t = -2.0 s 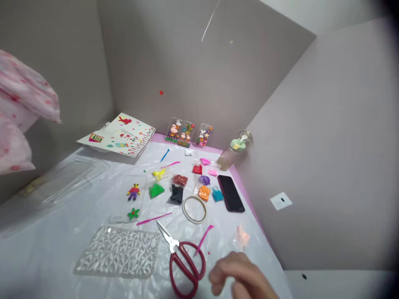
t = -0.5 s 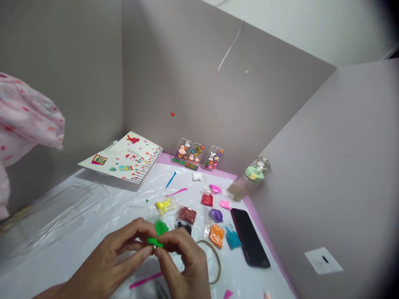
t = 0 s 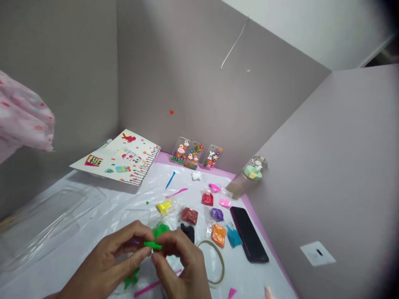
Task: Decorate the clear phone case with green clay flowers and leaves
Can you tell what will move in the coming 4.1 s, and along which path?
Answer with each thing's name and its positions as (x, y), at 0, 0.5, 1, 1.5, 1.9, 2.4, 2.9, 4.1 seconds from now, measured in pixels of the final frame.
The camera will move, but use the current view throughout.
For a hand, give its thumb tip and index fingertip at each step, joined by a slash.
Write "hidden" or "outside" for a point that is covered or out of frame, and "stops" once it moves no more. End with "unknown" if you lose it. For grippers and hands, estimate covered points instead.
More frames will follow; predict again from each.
green clay piece: (153, 245) (153, 257) (156, 259) (154, 264) (158, 258) (149, 263) (156, 260) (162, 255)
left hand: (152, 246)/(152, 247) (148, 257)/(147, 258) (148, 257)/(149, 256) (147, 260)/(148, 266) (146, 251)/(141, 259) (149, 253)/(151, 259) (153, 260)/(151, 264) (147, 248)/(133, 265)
right hand: (155, 257)/(149, 249) (154, 261)/(149, 260) (158, 263)/(151, 264) (153, 265)/(144, 266) (162, 261)/(155, 267) (154, 265)/(142, 261) (157, 261)/(148, 262) (159, 250)/(155, 259)

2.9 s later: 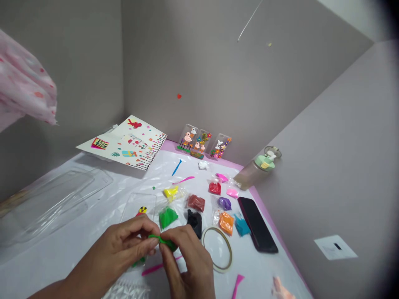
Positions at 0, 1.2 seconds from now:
green clay piece: (164, 242) (170, 237)
left hand: (161, 241)/(159, 245) (155, 229)/(140, 245)
right hand: (166, 243)/(156, 242) (168, 231)/(163, 241)

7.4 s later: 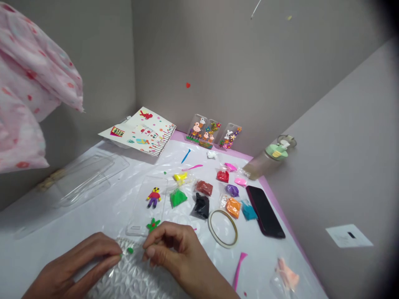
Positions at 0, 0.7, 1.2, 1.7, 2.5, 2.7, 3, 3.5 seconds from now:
green clay piece: hidden hidden (144, 249) (147, 248) (152, 246) (154, 244) (151, 245) (147, 246)
small green clay leaf: (130, 250) (129, 252) (129, 253) (128, 252) (125, 261) stops
right hand: (133, 257)/(143, 256) (134, 258)/(142, 258) (133, 257)/(140, 257) (134, 257)/(141, 255) (131, 258)/(143, 253) (133, 257)/(141, 254) (130, 260)/(142, 248) (133, 262)/(150, 246)

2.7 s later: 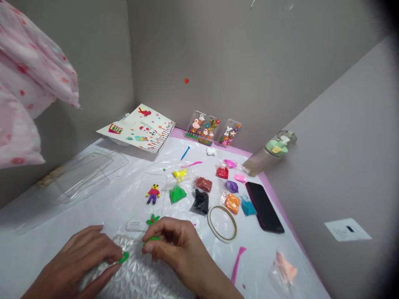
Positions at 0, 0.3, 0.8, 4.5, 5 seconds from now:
thin wooden stick: hidden hidden hidden (224, 190) (246, 195)
left hand: (118, 261)/(118, 260) (119, 259)/(116, 256) (137, 248)/(146, 242) unknown
right hand: (131, 252)/(141, 248) (129, 255)/(141, 243) (132, 256)/(150, 241) (236, 213)/(239, 219) (249, 230)/(247, 247)

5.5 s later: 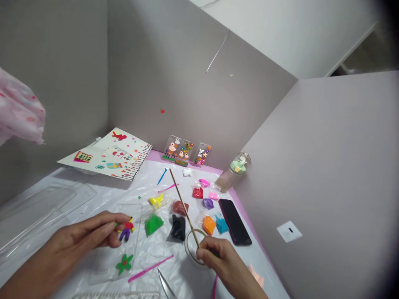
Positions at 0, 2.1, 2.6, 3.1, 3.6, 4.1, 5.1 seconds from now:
green clay piece: hidden hidden hidden hidden hidden (122, 239) outside
right hand: (195, 253)/(204, 264) (148, 158)/(153, 155) (144, 158)/(150, 155) (151, 193)/(148, 200) (140, 239)/(137, 250) (131, 248)/(128, 260) (128, 266)/(122, 272)

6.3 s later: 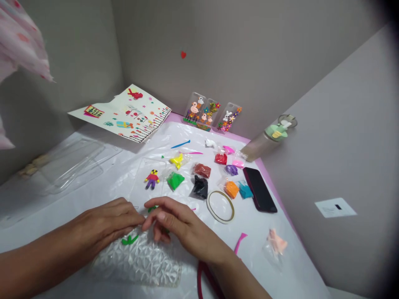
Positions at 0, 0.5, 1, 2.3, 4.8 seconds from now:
green clay piece: hidden (158, 230) (148, 220) hidden (150, 229)
left hand: (132, 226)/(146, 231) (164, 230)/(169, 232) (147, 220)/(152, 217) (144, 223)/(157, 225) (101, 247)/(114, 240)
right hand: (153, 212)/(141, 210) (164, 202)/(146, 201) (144, 238)/(152, 214) (142, 233)/(156, 218) (144, 241)/(149, 224)

